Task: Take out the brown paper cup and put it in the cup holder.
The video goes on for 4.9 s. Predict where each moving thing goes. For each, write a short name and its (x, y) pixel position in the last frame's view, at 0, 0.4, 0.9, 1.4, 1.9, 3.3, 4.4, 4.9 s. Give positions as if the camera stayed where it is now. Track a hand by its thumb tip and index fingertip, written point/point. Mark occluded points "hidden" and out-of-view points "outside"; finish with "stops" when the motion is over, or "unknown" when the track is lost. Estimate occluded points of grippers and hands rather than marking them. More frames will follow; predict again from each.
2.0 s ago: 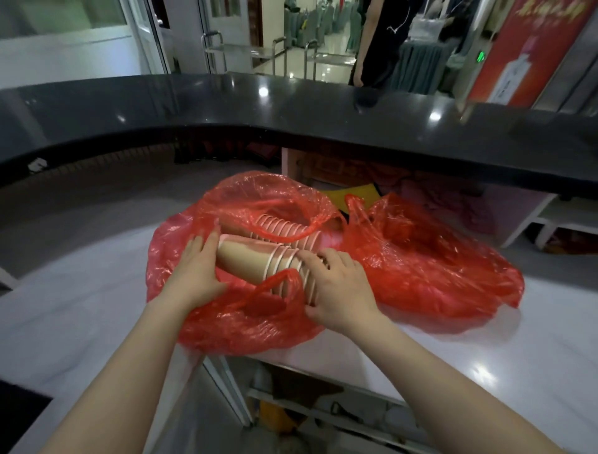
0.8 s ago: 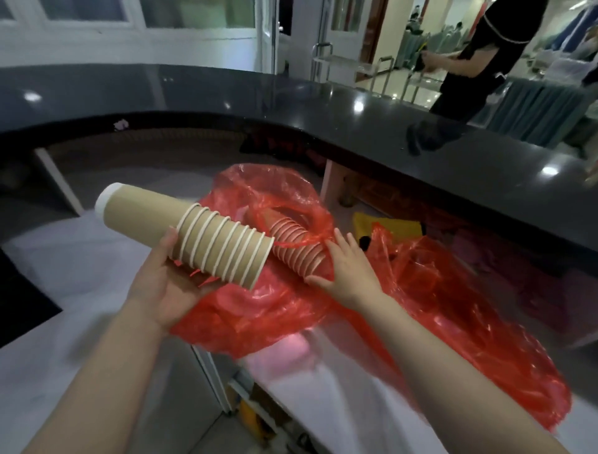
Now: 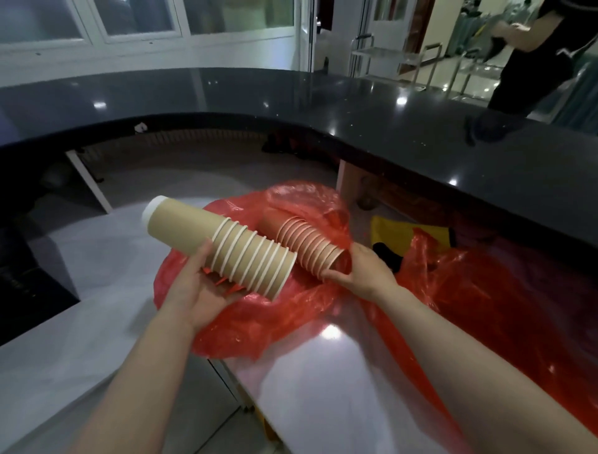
stack of brown paper cups: (222, 246) (236, 245) (229, 250) (212, 246) (202, 240) hidden hidden hidden
stack of brown paper cups: (301, 243) (307, 242) (297, 242) (316, 266) (328, 310) hidden hidden hidden
red plastic bag: (262, 295) (272, 290) (267, 309) stops
left hand: (214, 241)/(230, 243) (227, 241)/(241, 243) (222, 246)/(234, 248) (209, 243)/(226, 246) (209, 231)/(224, 238) unknown
right hand: (319, 271)/(341, 244) (331, 246)/(361, 239) (308, 277)/(335, 240) (321, 288)/(356, 277) (356, 341)/(381, 311) outside unknown

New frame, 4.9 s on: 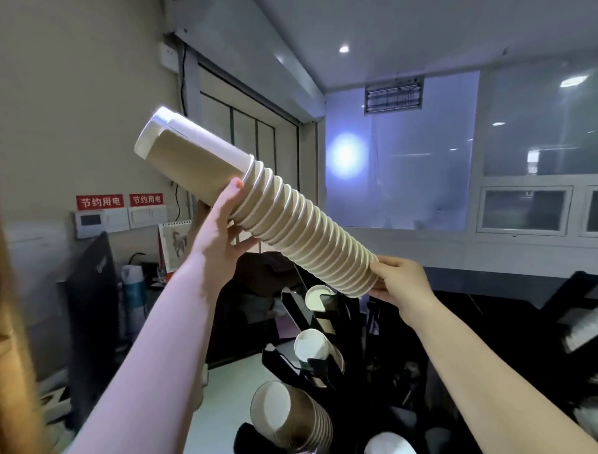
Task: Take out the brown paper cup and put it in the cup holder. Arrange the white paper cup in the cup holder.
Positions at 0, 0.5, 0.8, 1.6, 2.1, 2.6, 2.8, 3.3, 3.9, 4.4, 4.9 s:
stack of brown paper cups: (260, 201) (263, 206) (229, 194) (289, 214) (321, 245) (311, 245) (413, 305) stops
stack of white paper cups: (554, 299) (554, 299) (554, 299) (554, 299) (554, 299) (554, 299) (554, 299) (554, 299) (554, 299) (554, 299) outside
left hand: (242, 182)/(250, 185) (243, 188)/(254, 190) (202, 173)/(219, 177) (287, 218)/(273, 194) (328, 267)/(311, 229) (297, 286)/(279, 240) (273, 316)/(269, 274) (280, 361)/(295, 340) (463, 365)/(486, 337) outside outside
right hand: (371, 262)/(364, 258) (386, 269)/(379, 263) (359, 260)/(356, 258) (351, 296)/(349, 296) (352, 294)/(348, 298) (334, 279)/(349, 266) (329, 311)/(331, 299) (341, 360)/(345, 339) outside outside outside

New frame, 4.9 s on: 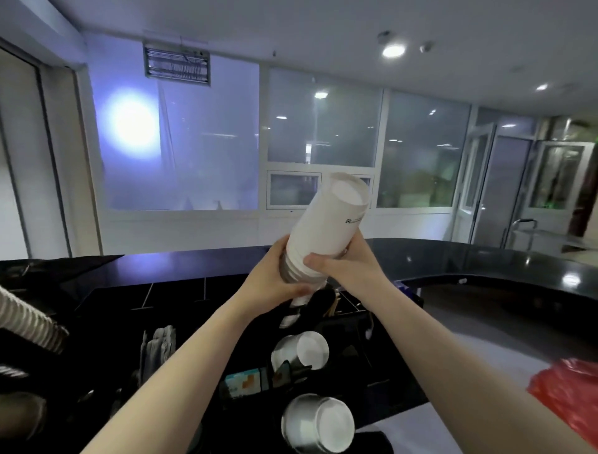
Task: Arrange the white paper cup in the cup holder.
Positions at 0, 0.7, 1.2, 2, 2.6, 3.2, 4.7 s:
stack of white paper cups: (327, 225) (326, 215) (389, 226) (347, 319) (331, 337) (319, 344) (311, 340)
stack of white paper cups: hidden hidden (320, 266) (320, 266) (320, 266) (320, 266) (330, 236)
left hand: (316, 291)/(299, 236) (315, 288)/(301, 237) (317, 289)/(284, 230) (278, 336)/(289, 300) (287, 346)/(309, 324) (274, 330)/(281, 312) (305, 318)/(281, 265)
right hand: (304, 264)/(325, 227) (314, 242)/(336, 212) (337, 258)/(356, 218) (316, 353)/(340, 301) (314, 357)/(328, 304) (324, 313)/(335, 290) (300, 264)/(329, 231)

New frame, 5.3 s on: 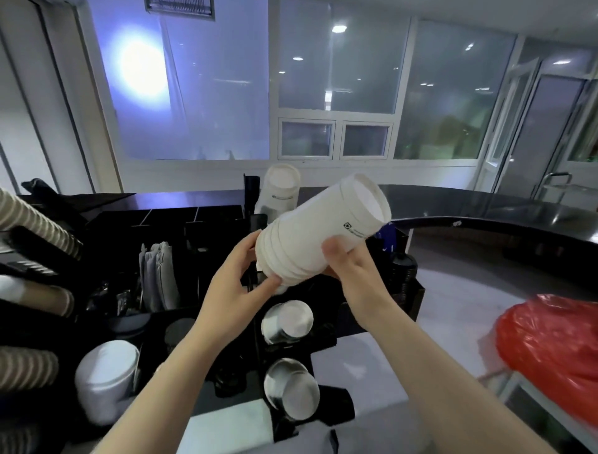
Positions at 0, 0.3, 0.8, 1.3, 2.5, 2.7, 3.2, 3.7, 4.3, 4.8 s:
stack of white paper cups: (320, 231) (327, 272) (298, 308) (292, 316) stops
stack of white paper cups: (278, 190) (278, 190) (278, 190) (278, 190) (276, 191) (278, 192) (279, 193) (278, 192) (281, 188) (280, 174)
left hand: (282, 278)/(270, 231) (289, 319)/(286, 276) (260, 315)/(259, 281) (250, 308)/(254, 278) (275, 238)/(270, 208) (273, 241)/(267, 214) (270, 243)/(266, 217) (267, 243)/(268, 220) (263, 243)/(273, 210) (252, 229)/(265, 195)
right hand: (311, 245)/(320, 219) (320, 284)/(329, 256) (286, 335)/(308, 284) (303, 311)/(298, 287) (267, 213)/(294, 192) (267, 213)/(292, 192) (265, 211)/(291, 191) (267, 213)/(292, 190) (264, 209)/(291, 193) (265, 193)/(291, 176)

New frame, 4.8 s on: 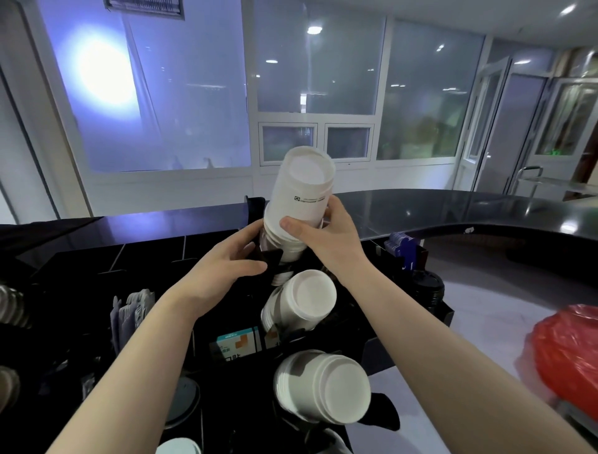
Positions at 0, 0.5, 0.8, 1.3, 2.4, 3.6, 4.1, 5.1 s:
stack of white paper cups: (299, 197) (321, 180) (339, 214) (396, 399) outside outside outside outside
left hand: (265, 270)/(276, 222) (274, 244)/(282, 196) (283, 293)/(293, 232) outside/(326, 419) outside outside outside outside
right hand: (279, 222)/(308, 196) (296, 219)/(323, 182) (312, 260)/(348, 198) outside/(443, 345) outside outside outside outside

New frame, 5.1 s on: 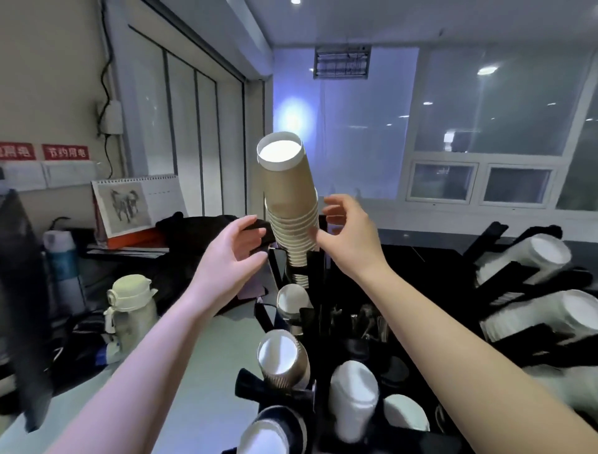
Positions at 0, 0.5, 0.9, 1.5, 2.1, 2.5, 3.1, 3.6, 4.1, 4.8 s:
stack of brown paper cups: (290, 197) (288, 188) (289, 180) (216, 186) (216, 186) (216, 186) (216, 186) (224, 190) (234, 188) (234, 183)
short stack of brown paper cups: hidden hidden hidden (268, 158) (256, 232) (281, 266) (282, 296) (287, 298) stops
left hand: (264, 255)/(259, 216) (283, 236)/(282, 197) (281, 234)/(288, 188) (242, 188)/(252, 170) (228, 246)/(238, 225) (249, 276)/(252, 256) (234, 279)/(243, 266) (268, 253)/(263, 220) (280, 258)/(289, 223) (274, 249)/(288, 226)
right hand: (309, 228)/(320, 205) (271, 221)/(295, 182) (271, 211)/(305, 175) (241, 207)/(284, 154) (244, 255)/(270, 203) (277, 276)/(294, 229) (290, 296)/(286, 276) (274, 232)/(303, 203) (272, 230)/(302, 209) (273, 231)/(296, 210)

